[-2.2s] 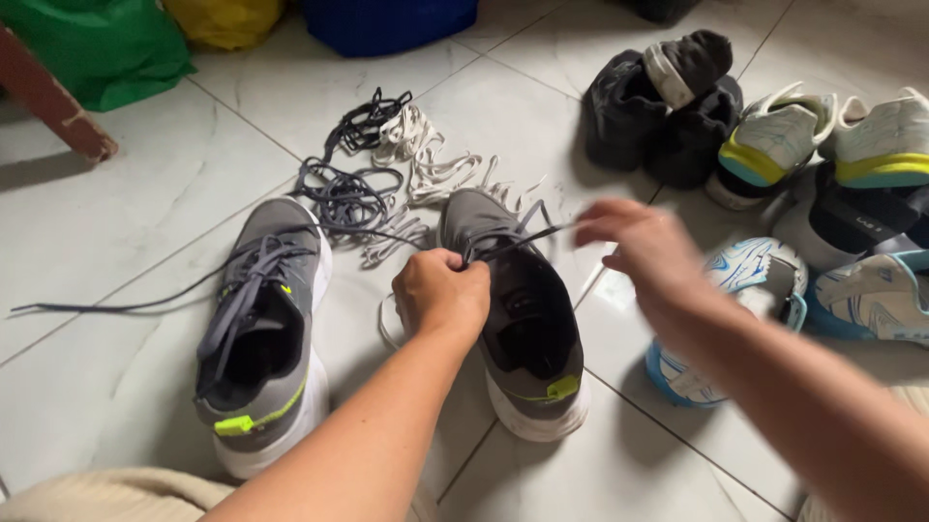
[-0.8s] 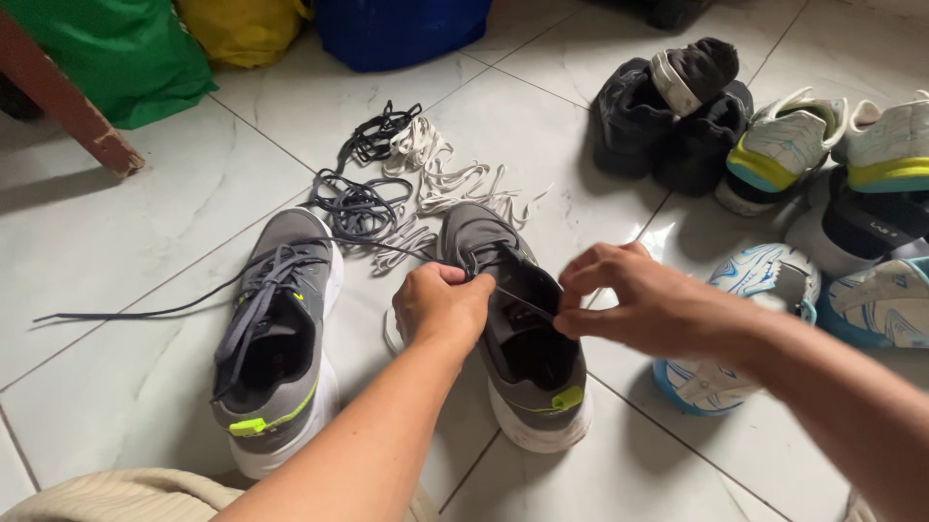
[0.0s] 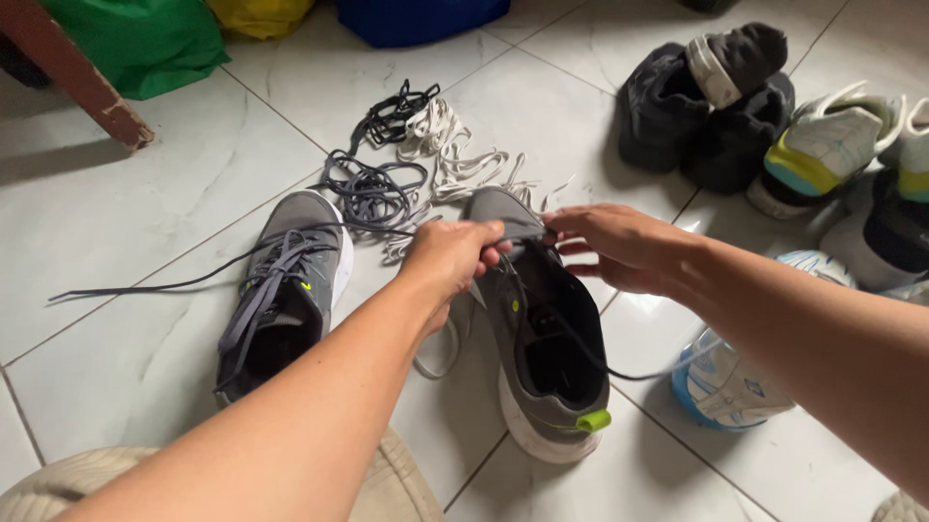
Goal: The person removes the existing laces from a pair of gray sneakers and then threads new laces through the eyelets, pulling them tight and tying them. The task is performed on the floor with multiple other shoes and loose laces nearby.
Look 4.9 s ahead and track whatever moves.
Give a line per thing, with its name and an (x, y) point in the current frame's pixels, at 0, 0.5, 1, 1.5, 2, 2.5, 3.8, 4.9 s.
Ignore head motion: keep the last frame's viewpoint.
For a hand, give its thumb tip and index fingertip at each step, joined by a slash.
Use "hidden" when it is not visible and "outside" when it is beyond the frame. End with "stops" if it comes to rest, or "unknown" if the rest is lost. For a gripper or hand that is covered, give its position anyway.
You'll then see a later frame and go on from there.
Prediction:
dark gray shoelace: (511, 264) (520, 249) (530, 258) (527, 264) (517, 255) (509, 258) (517, 217) (499, 234)
left hand: (496, 231)/(503, 250) (526, 245)/(476, 251) (525, 274)/(479, 269) (528, 284)/(486, 268) (512, 276)/(487, 271) (504, 274)/(487, 279) (530, 169)/(521, 177) (393, 114)/(387, 126)
right hand: (540, 221)/(533, 241) (546, 291)/(532, 265) (560, 326)/(553, 313) (562, 293)/(573, 280) (544, 279)/(536, 269) (528, 290)/(529, 287) (550, 169)/(509, 136) (652, 268)/(659, 270)

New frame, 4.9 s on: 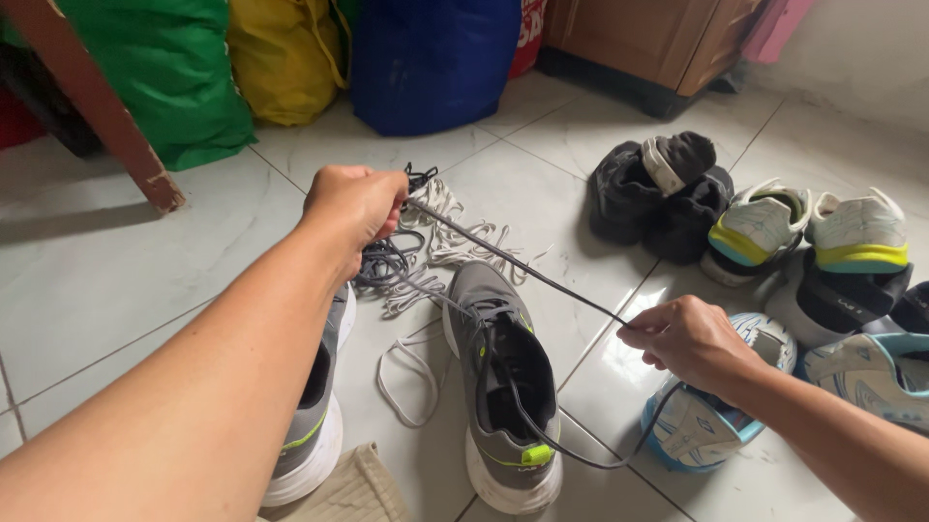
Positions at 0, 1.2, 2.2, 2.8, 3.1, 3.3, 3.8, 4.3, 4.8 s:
dark gray shoelace: (486, 297) (516, 314) (518, 305) (498, 310) (510, 319) (503, 320) (491, 324) (497, 319) (498, 317)
left hand: (403, 196)/(397, 205) (502, 335)/(506, 326) (508, 332)/(509, 323) (366, 280)/(359, 278) (328, 309)/(329, 289) (464, 320)/(461, 299) (430, 337)/(423, 350) (475, 305)/(461, 307) (479, 311)/(467, 314)
right hand: (620, 333)/(627, 335) (532, 305)/(539, 307) (516, 334)/(514, 323) (551, 345)/(562, 338) (529, 341)/(551, 337) (514, 341)/(536, 333) (523, 336)/(541, 341) (512, 340)/(534, 345) (510, 339)/(535, 347)

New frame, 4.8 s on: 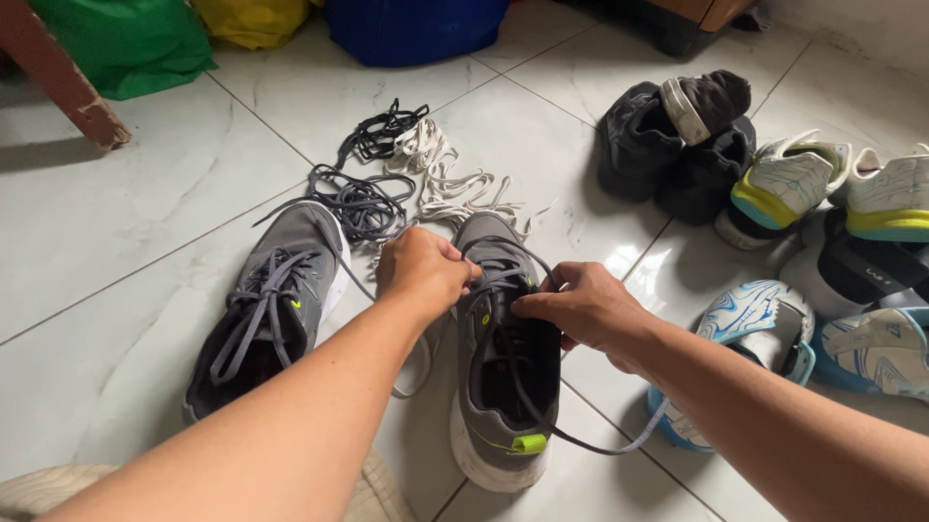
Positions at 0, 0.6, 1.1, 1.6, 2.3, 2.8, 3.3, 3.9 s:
dark gray shoelace: (498, 278) (523, 245) (527, 257) (530, 261) (528, 260) (546, 267) (523, 281) (494, 275)
left hand: (476, 271)/(463, 274) (501, 215)/(487, 218) (485, 222)/(490, 223) (503, 268)/(496, 259) (492, 276)/(483, 268) (513, 291)/(509, 285) (500, 283)/(496, 286) (468, 276)/(461, 293)
right hand: (513, 304)/(538, 310) (510, 213)/(516, 219) (548, 229)/(548, 221) (578, 222)/(588, 225) (579, 233)/(585, 235) (596, 231)/(607, 246) (531, 316)/(561, 306) (531, 317)/(562, 285)

